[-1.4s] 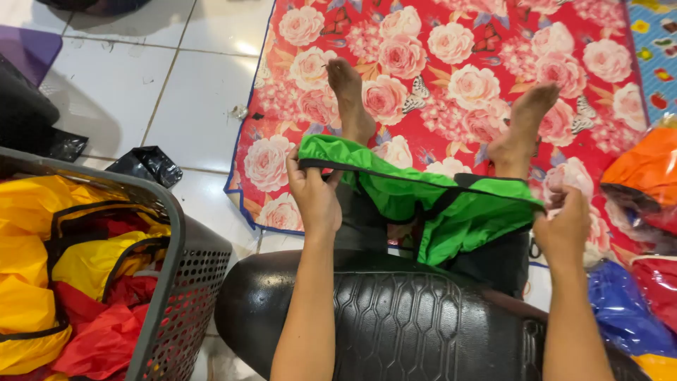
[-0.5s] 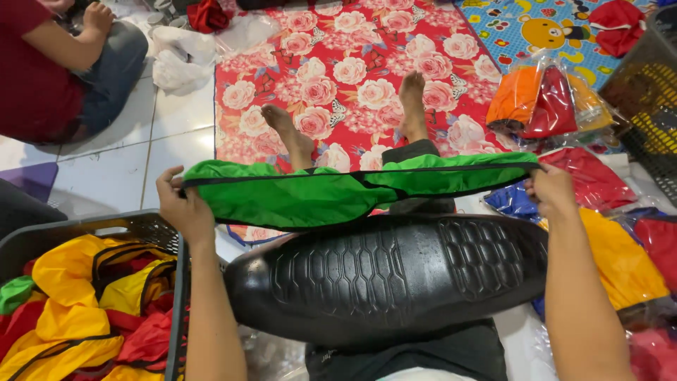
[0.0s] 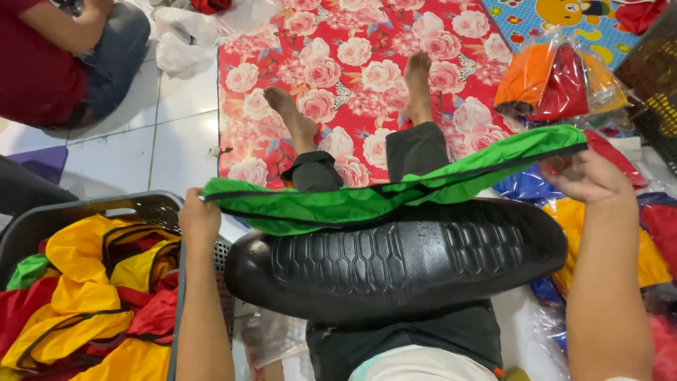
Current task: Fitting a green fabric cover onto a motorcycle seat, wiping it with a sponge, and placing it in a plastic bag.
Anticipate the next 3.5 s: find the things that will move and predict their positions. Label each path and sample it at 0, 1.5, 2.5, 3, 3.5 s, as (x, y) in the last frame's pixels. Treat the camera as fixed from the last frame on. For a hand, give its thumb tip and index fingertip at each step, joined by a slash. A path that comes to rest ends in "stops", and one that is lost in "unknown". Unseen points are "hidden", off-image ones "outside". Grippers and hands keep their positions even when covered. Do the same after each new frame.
green fabric seat cover: (391, 193) (378, 228) (404, 244) (398, 248) (381, 253)
black motorcycle seat: (394, 260) (407, 286) (404, 300) (396, 304) (381, 304)
left hand: (210, 199)/(204, 195) (258, 301)/(255, 300) (236, 308)/(257, 299) (217, 316)/(228, 304) unknown
right hand: (568, 142)/(560, 138) (502, 214)/(479, 212) (533, 236)/(528, 228) (543, 231)/(554, 232) (522, 238)/(520, 239)

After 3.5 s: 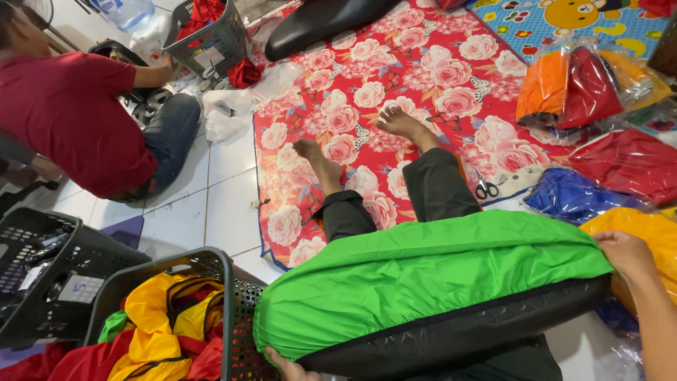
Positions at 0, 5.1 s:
green fabric seat cover: (432, 275) (448, 294)

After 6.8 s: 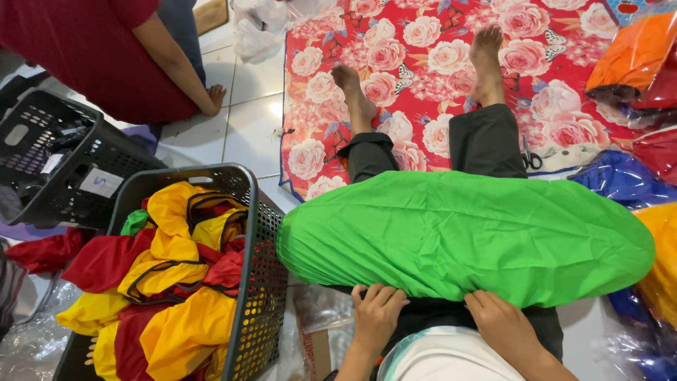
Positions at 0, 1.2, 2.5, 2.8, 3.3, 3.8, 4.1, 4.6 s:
green fabric seat cover: (463, 237) (460, 221) (455, 229) (454, 225) (445, 229) (429, 230) (424, 226) (432, 232)
yellow sponge: hidden hidden (553, 361) (550, 333) (511, 114) (538, 193) (556, 197) (650, 213)
left hand: (405, 298)/(402, 293) (397, 238)/(379, 214) (416, 257)/(415, 235) (419, 259)/(417, 236) (421, 256)/(419, 235) (422, 255)/(420, 234) (427, 259)/(422, 235) (434, 264)/(403, 234)
right hand: (475, 307)/(472, 301) (424, 284)/(420, 244) (564, 373)/(554, 351) (555, 334)/(546, 312) (498, 128)/(505, 109) (541, 197)/(542, 186) (558, 203)/(578, 187) (645, 213)/(661, 195)

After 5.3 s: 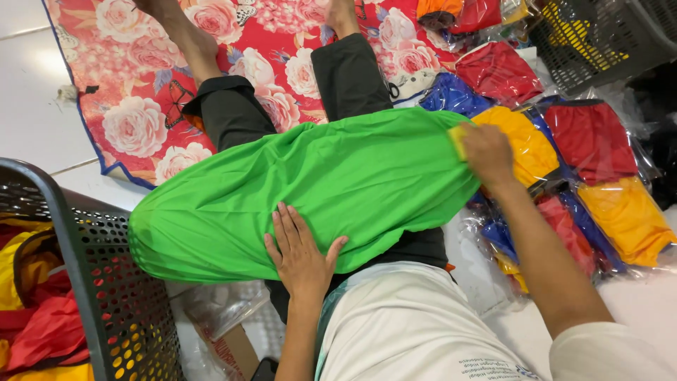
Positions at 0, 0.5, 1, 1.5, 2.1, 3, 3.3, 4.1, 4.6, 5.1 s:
green fabric seat cover: (312, 196) (323, 189) (339, 201) (337, 193) (341, 190) (335, 195) (344, 195) (333, 196) (330, 201) (324, 203)
yellow sponge: (460, 141) (312, 212) (196, 205) (191, 187) (116, 252) (128, 301) (145, 288) (416, 170) (396, 163) (441, 173)
left hand: (348, 237)/(291, 208) (337, 245)/(300, 210) (194, 228)/(174, 233) (176, 208)/(166, 193) (122, 273)/(96, 257) (138, 330)/(106, 315) (141, 313)/(133, 286) (305, 224)/(281, 198) (307, 224)/(291, 199) (310, 220)/(296, 196)
right hand: (470, 136)/(464, 123) (318, 219)/(317, 196) (373, 173)/(378, 153) (372, 166)/(373, 157) (385, 159)/(385, 153) (388, 161)/(389, 154) (387, 161)/(385, 155) (426, 184)/(428, 154) (405, 165)/(404, 134) (460, 163)/(455, 146)

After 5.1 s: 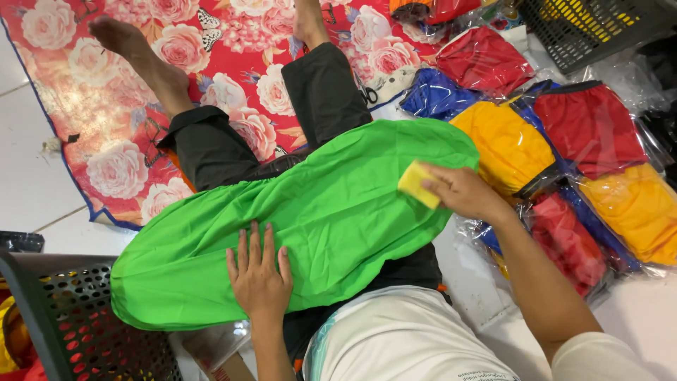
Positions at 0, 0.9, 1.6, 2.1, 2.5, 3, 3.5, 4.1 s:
green fabric seat cover: (298, 228) (296, 222) (299, 229) (301, 221) (303, 213) (300, 233) (294, 228) (269, 232)
yellow sponge: (421, 184) (506, 133) (475, 168) (458, 172) (320, 264) (479, 173) (397, 186) (292, 195)
left hand: (283, 248)/(266, 224) (310, 204)/(307, 203) (306, 203)/(302, 201) (305, 204)/(303, 201) (305, 199)/(301, 197) (301, 220)/(293, 218) (301, 273)/(296, 278) (334, 237)/(326, 223)
right hand: (439, 174)/(434, 155) (493, 143)/(508, 151) (472, 175)/(497, 157) (453, 174)/(465, 154) (336, 265)/(339, 239) (474, 177)/(491, 165) (402, 194)/(399, 169) (298, 195)/(291, 166)

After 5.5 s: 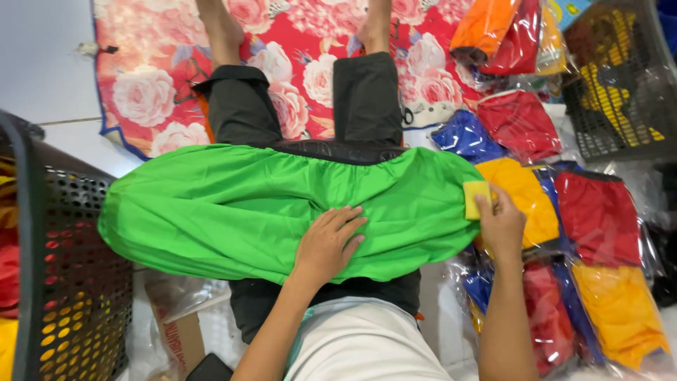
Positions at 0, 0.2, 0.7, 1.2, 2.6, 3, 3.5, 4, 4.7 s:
green fabric seat cover: (296, 210) (297, 207) (262, 210) (246, 195) (284, 191) (250, 197) (255, 201) (264, 195) (260, 196)
yellow sponge: (477, 199) (480, 198) (389, 189) (329, 148) (466, 185) (288, 204) (199, 145) (297, 72) (493, 182)
left hand: (359, 236)/(363, 217) (356, 239)/(359, 218) (243, 198)/(208, 174) (255, 194)/(230, 169) (253, 250)/(252, 234) (249, 257)/(253, 239) (252, 259)/(256, 242) (253, 257)/(257, 243) (252, 259)/(251, 248)
right hand: (488, 193)/(497, 185) (485, 199)/(491, 196) (393, 192)/(397, 170) (341, 150)/(338, 135) (478, 175)/(492, 176) (294, 187)/(286, 174) (211, 146)/(208, 134) (298, 83)/(303, 69) (502, 186)/(513, 183)

